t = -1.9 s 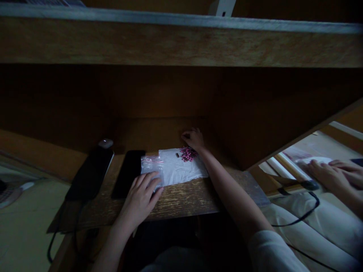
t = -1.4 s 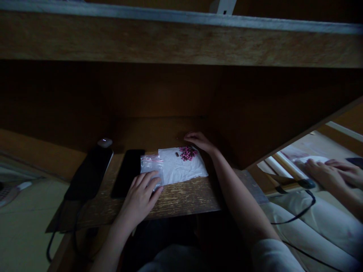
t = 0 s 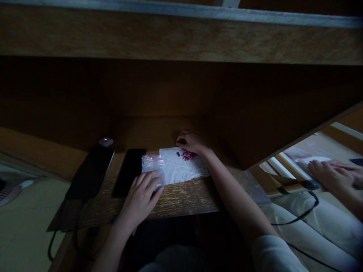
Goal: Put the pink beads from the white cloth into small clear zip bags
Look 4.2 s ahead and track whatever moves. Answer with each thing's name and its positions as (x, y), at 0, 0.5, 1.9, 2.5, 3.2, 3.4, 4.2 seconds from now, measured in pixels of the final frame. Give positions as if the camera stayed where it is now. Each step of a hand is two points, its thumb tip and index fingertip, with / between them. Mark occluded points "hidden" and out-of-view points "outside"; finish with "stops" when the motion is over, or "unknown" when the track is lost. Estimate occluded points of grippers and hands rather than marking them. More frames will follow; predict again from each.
right hand: (177, 143)/(176, 143) (179, 140)/(178, 141) (184, 134)/(183, 132) (179, 130)/(178, 131) (176, 144)/(175, 144) (190, 149)/(189, 148) (192, 154)/(192, 152)

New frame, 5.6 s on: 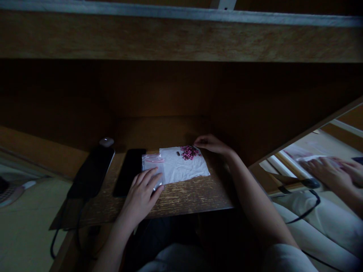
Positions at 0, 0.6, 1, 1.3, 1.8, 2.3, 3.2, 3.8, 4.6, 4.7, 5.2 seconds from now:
small clear zip bag: (153, 166) (153, 166) (153, 166) (153, 166) (153, 166) (153, 166) (153, 166) (153, 166) (153, 166) (153, 166) (159, 146)
left hand: (161, 186)/(163, 176) (161, 187)/(163, 181) (161, 187)/(163, 181) (161, 187)/(163, 181) (161, 187)/(163, 181) (161, 187)/(163, 181) (161, 187)/(163, 181) (161, 187)/(163, 180) (153, 185)/(158, 181) (151, 183)/(156, 179) (155, 135)/(156, 138)
right hand: (194, 145)/(194, 147) (195, 146)/(194, 147) (195, 147)/(193, 147) (194, 148)/(192, 148) (193, 148)/(192, 148) (193, 148)/(192, 148) (194, 148)/(192, 148) (194, 148)/(192, 148) (195, 148)/(192, 148) (195, 148)/(192, 147) (189, 139)/(185, 141)

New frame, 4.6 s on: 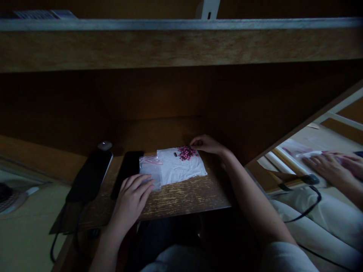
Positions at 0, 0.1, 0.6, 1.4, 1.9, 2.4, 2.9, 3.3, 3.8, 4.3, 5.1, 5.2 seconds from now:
small clear zip bag: (150, 171) (150, 171) (154, 148) (174, 146) (175, 145) (175, 146) (173, 146) stops
left hand: (150, 187)/(155, 183) (148, 184)/(153, 181) (150, 137)/(151, 140) (183, 156)/(177, 130) (183, 154)/(177, 135) (184, 157)/(177, 136) (182, 154)/(176, 136) (180, 153)/(173, 139) stops
right hand: (191, 148)/(189, 148) (191, 148)/(189, 148) (185, 140)/(182, 141) (177, 146)/(180, 149) (178, 145)/(184, 149) (179, 143)/(185, 148) (178, 145)/(181, 145) (182, 154)/(182, 154) (185, 161)/(181, 162) (182, 156)/(181, 157) (180, 146)/(179, 146) (179, 147)/(179, 147)

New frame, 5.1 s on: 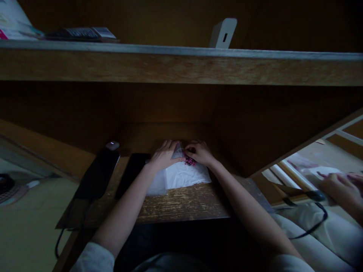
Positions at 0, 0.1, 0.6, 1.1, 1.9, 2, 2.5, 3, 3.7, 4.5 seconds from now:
small clear zip bag: (178, 151) (177, 151) (177, 151) (176, 151) (177, 151) (177, 151) (176, 149) (167, 142) (172, 144) (176, 149)
left hand: (184, 159)/(180, 144) (184, 159)/(179, 144) (184, 159)/(179, 143) (184, 159)/(178, 143) (184, 158)/(177, 143) (184, 158)/(177, 144) (183, 156)/(178, 144) (172, 142)/(170, 134) (179, 146)/(175, 138) (184, 156)/(178, 144)
right hand: (186, 152)/(185, 151) (185, 153)/(184, 152) (186, 149)/(185, 150) (188, 145)/(186, 146) (185, 144)/(183, 143) (184, 145)/(183, 144) (181, 144)/(181, 147) (186, 151)/(186, 153) (186, 153)/(185, 153) (187, 150)/(186, 149)

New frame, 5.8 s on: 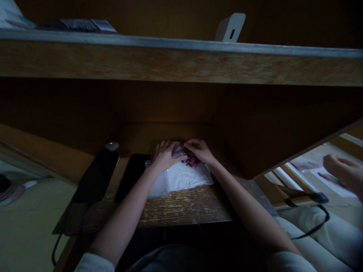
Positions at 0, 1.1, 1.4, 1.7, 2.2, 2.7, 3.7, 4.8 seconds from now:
left hand: (186, 157)/(180, 145) (184, 154)/(178, 142) (184, 154)/(178, 143) (185, 155)/(178, 143) (183, 153)/(177, 142) (182, 150)/(175, 139) (185, 155)/(179, 140) (180, 143)/(177, 144)
right hand: (185, 144)/(184, 147) (186, 154)/(187, 154) (186, 153)/(187, 153) (187, 145)/(186, 146) (185, 156)/(184, 154) (184, 163)/(181, 159) (187, 147)/(181, 144) (187, 144)/(188, 147)

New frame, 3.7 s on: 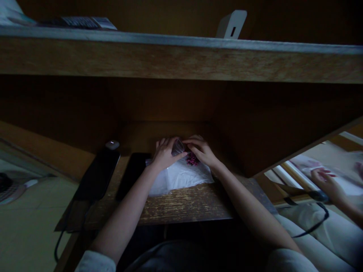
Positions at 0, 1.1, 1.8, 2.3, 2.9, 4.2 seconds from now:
left hand: (185, 153)/(179, 139) (180, 142)/(178, 143) (183, 147)/(181, 147) (180, 143)/(178, 145) (177, 140)/(175, 145) (173, 146)/(171, 135)
right hand: (188, 146)/(181, 143) (188, 143)/(188, 146) (183, 147)/(182, 149) (186, 144)/(184, 147) (188, 141)/(187, 146) (184, 145)/(184, 146)

